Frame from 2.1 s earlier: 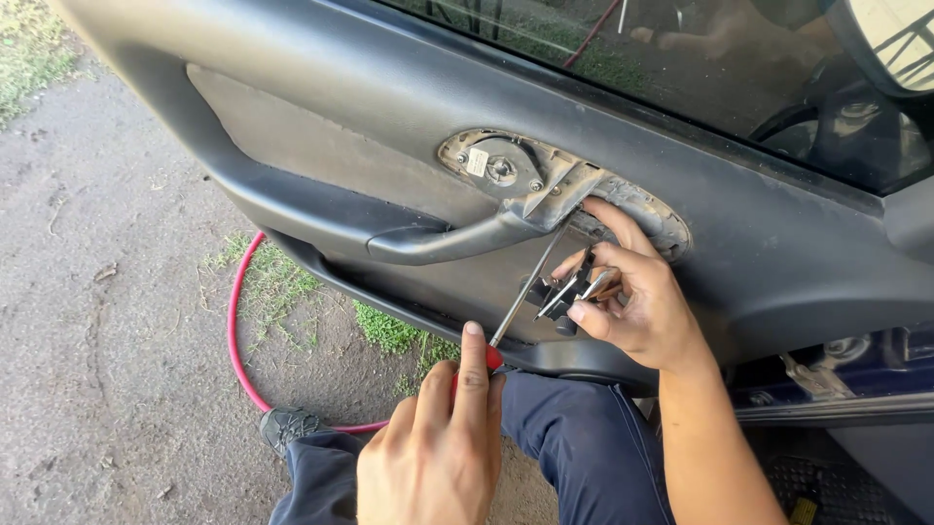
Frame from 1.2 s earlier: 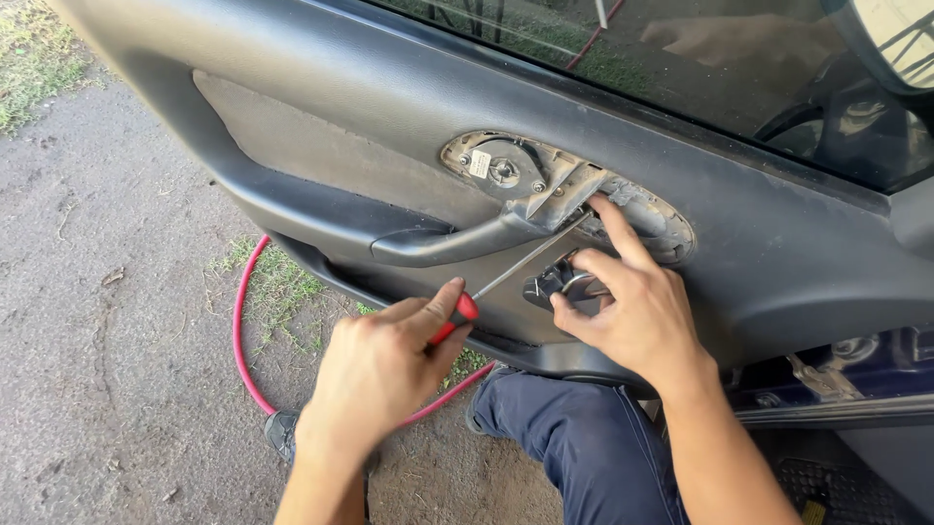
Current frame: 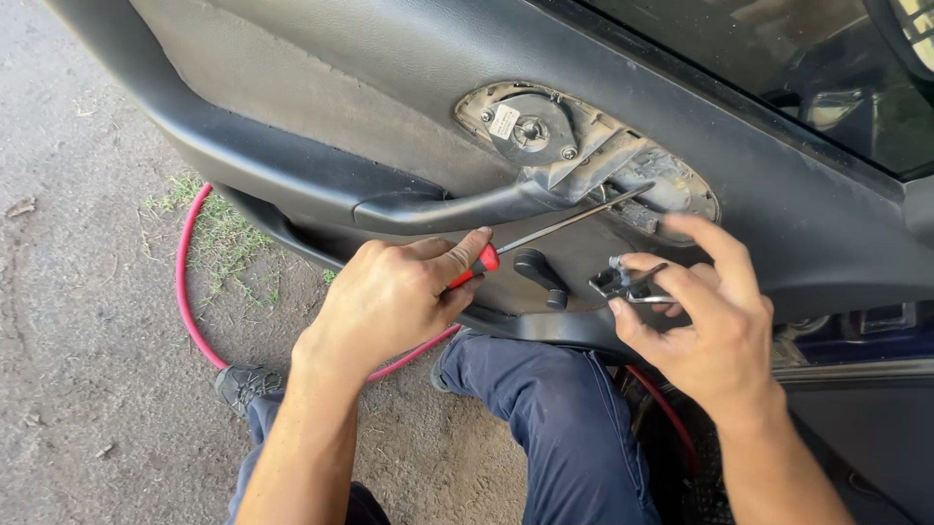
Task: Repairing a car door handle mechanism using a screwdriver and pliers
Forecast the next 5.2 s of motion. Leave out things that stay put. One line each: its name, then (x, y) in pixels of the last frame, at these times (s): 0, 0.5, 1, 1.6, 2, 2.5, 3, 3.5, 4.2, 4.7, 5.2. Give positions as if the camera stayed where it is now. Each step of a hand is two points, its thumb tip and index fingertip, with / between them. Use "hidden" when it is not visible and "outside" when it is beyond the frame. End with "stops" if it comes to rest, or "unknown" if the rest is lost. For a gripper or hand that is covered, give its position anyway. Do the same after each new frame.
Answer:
red and black screwdriver: (505, 249) (504, 244) (494, 243) (485, 246) (474, 248) (315, 311) (447, 289) (445, 291) (463, 290) (483, 293) (481, 284)
chrome and black door handle assembly: (630, 284) (612, 233) (618, 222) (622, 229) (621, 228) (585, 281) (619, 315) (582, 250) (620, 312) (595, 269) (581, 266)
left hand: (466, 286)/(481, 229) (447, 276)/(482, 228) (435, 273)/(475, 223) (444, 279)/(470, 230) (435, 275)/(459, 227) (282, 347)/(294, 296) (414, 332)/(415, 311) (418, 343)/(423, 295) (436, 337)/(436, 298) (439, 360)/(459, 284) (443, 340)/(462, 275)
right hand: (613, 298)/(637, 280) (591, 248)/(645, 231) (597, 234)/(633, 221) (586, 236)/(624, 228) (594, 237)/(626, 237) (578, 294)/(605, 275) (614, 333)/(616, 300) (571, 269)/(575, 241) (612, 331)/(612, 295) (587, 292)/(594, 261) (572, 282)/(577, 254)

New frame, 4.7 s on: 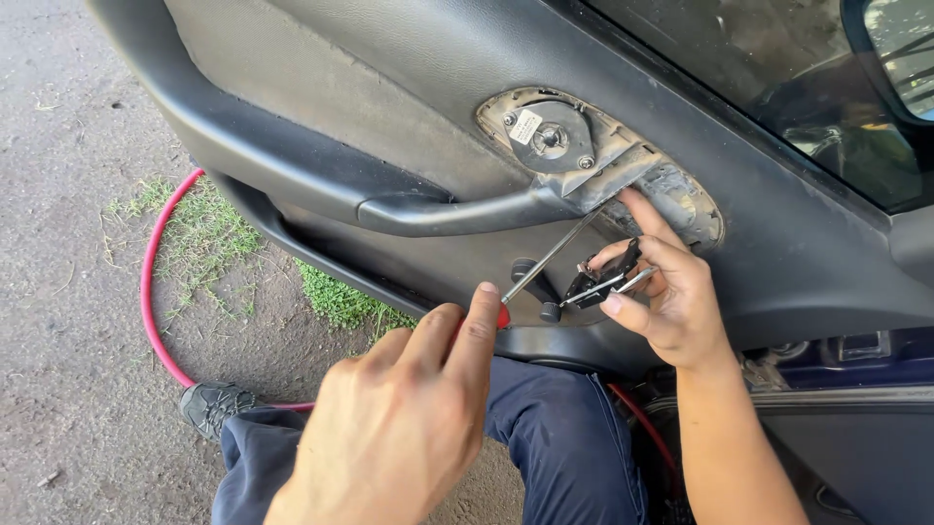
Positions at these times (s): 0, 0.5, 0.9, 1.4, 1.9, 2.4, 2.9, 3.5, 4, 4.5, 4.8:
red and black screwdriver: (509, 298) (507, 288) (493, 280) (506, 280) (481, 267) (480, 261) (481, 271) (498, 270) (513, 272) (514, 278) (491, 278)
chrome and black door handle assembly: (609, 279) (595, 275) (586, 294) (589, 273) (593, 270) (600, 273) (602, 275) (617, 274) (600, 278) (605, 288) (599, 289)
left hand: (462, 367)/(485, 287) (466, 347)/(488, 278) (462, 329)/(477, 265) (478, 330)/(482, 264) (430, 308)/(464, 253) (468, 288)/(426, 277) (444, 282)/(428, 285) (454, 283)/(449, 283) (497, 311)/(471, 285) (498, 310)/(469, 291) (472, 314)/(451, 289)
right hand: (602, 302)/(606, 271) (586, 291)/(590, 264) (583, 313)/(584, 289) (577, 288)/(595, 275) (584, 283)/(611, 277) (591, 285)/(598, 263) (595, 285)/(600, 266) (608, 284)/(615, 266) (602, 297)/(615, 272) (596, 309)/(614, 277) (596, 305)/(613, 280)

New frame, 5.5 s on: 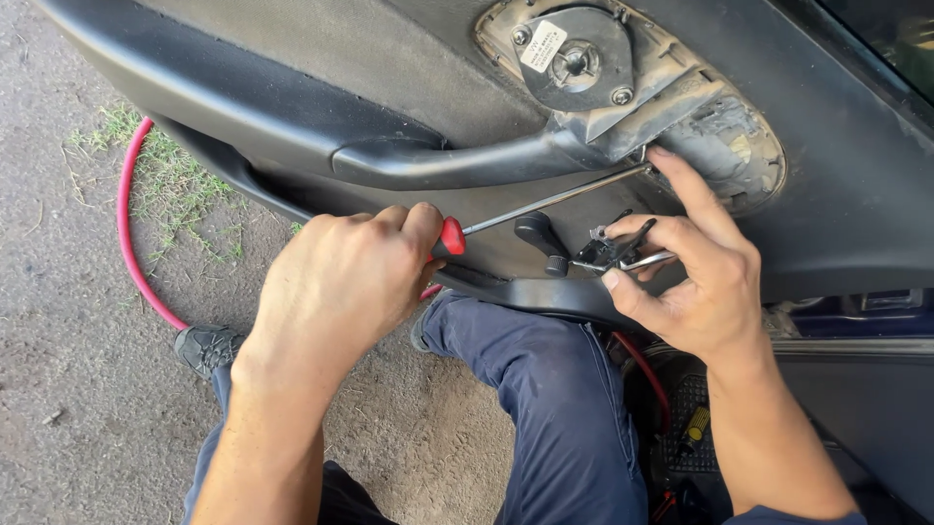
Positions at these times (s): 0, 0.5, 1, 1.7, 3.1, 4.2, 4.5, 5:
red and black screwdriver: (468, 230) (469, 228) (468, 224) (457, 226) (462, 226) (456, 270) (470, 292) (655, 489)
chrome and black door handle assembly: (620, 251) (681, 215) (670, 179) (679, 173) (676, 168) (699, 140) (699, 144) (676, 170)
left hand: (412, 257)/(402, 246) (392, 245)/(404, 242) (398, 239)/(400, 247) (388, 240)/(402, 254) (403, 264)/(397, 267) (398, 282)/(408, 283) (437, 324)/(411, 307) (654, 523)/(663, 481)
right hand: (611, 267)/(619, 234) (653, 227)/(688, 193) (641, 197)/(689, 175) (640, 196)/(698, 209) (638, 196)/(677, 199) (661, 161)/(701, 185) (690, 162)/(723, 170) (654, 499)/(649, 491)

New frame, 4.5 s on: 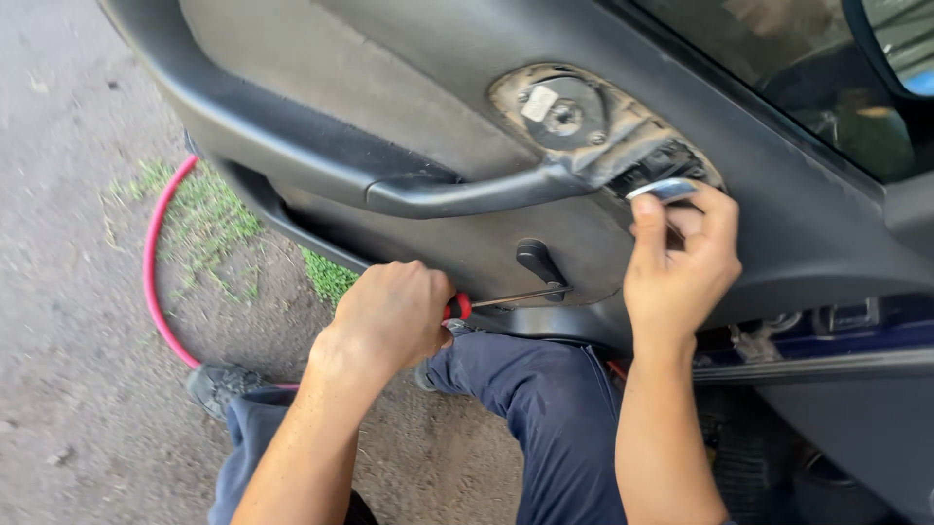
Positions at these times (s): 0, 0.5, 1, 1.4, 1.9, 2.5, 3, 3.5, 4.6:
red and black screwdriver: (474, 305) (686, 499) outside hidden hidden hidden hidden hidden (805, 407)
chrome and black door handle assembly: (657, 176) (641, 198) (641, 198) (641, 198) (633, 191) (627, 188) (630, 191) (630, 190) (639, 187)
left hand: (446, 333)/(423, 318) (647, 512)/(654, 476) (619, 438)/(635, 411) (623, 302)/(607, 300) (556, 236)/(522, 168) (588, 205)/(510, 174) (592, 200)/(507, 194) (586, 195)/(508, 183) (578, 195)/(510, 198)
right hand: (648, 188)/(675, 194) (651, 507)/(647, 501) (680, 513)/(678, 516) (700, 425)/(704, 420) (637, 234)/(650, 221) (624, 230)/(639, 231) (623, 224)/(657, 192) (651, 190)/(624, 214) (633, 211)/(645, 209)

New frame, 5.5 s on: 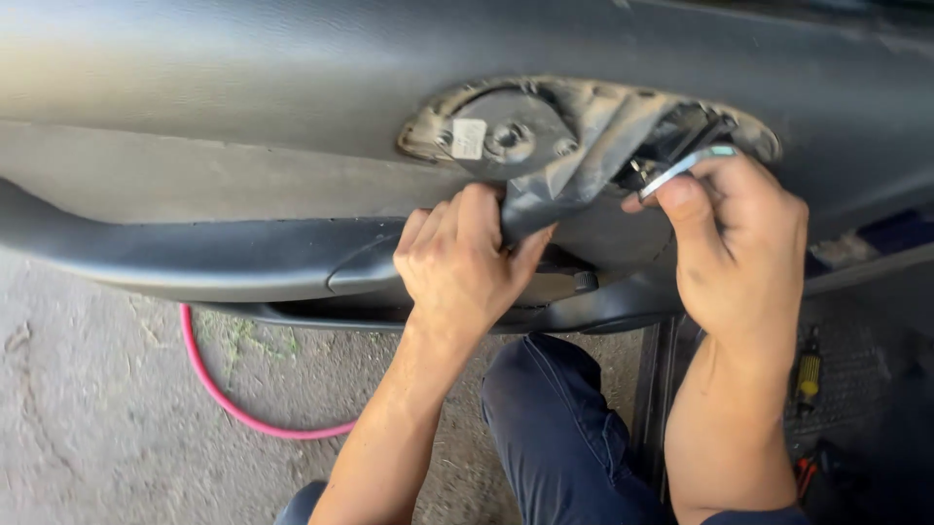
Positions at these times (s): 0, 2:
left hand: (560, 215)/(488, 235) (449, 240)/(413, 224)
right hand: (674, 173)/(651, 197) (624, 268)/(633, 265)

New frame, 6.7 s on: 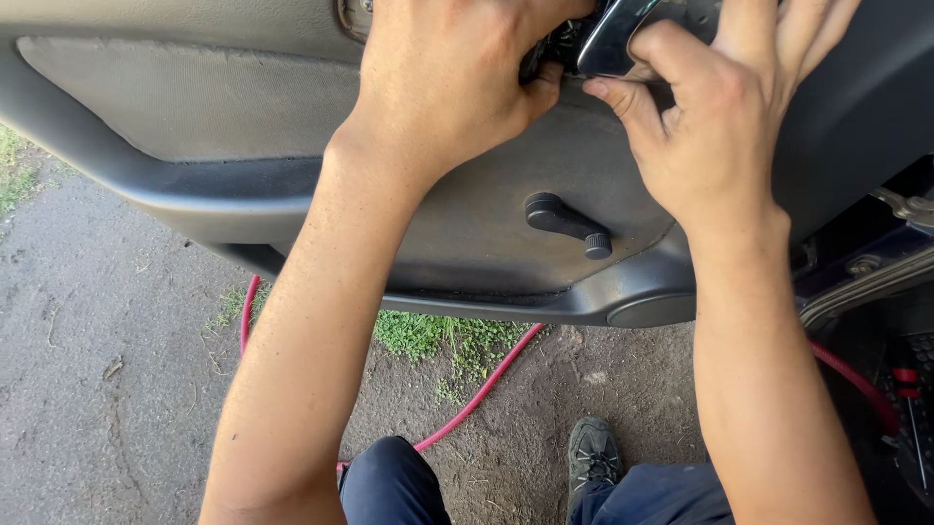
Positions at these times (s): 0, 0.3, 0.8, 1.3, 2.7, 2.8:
chrome and black door handle assembly: (601, 36) (616, 27) (619, 21) (619, 22) (611, 44) (609, 45)
left hand: (537, 62)/(572, 17) (548, 63)/(569, 10) (557, 59)/outside (566, 64)/outside (546, 69)/(540, 22) (541, 66)/(535, 21)
right hand: (577, 65)/(643, 64) (609, 84)/(654, 51) (629, 65)/(636, 43) (616, 63)/(655, 11) (625, 86)/(647, 43) (619, 83)/(647, 45)

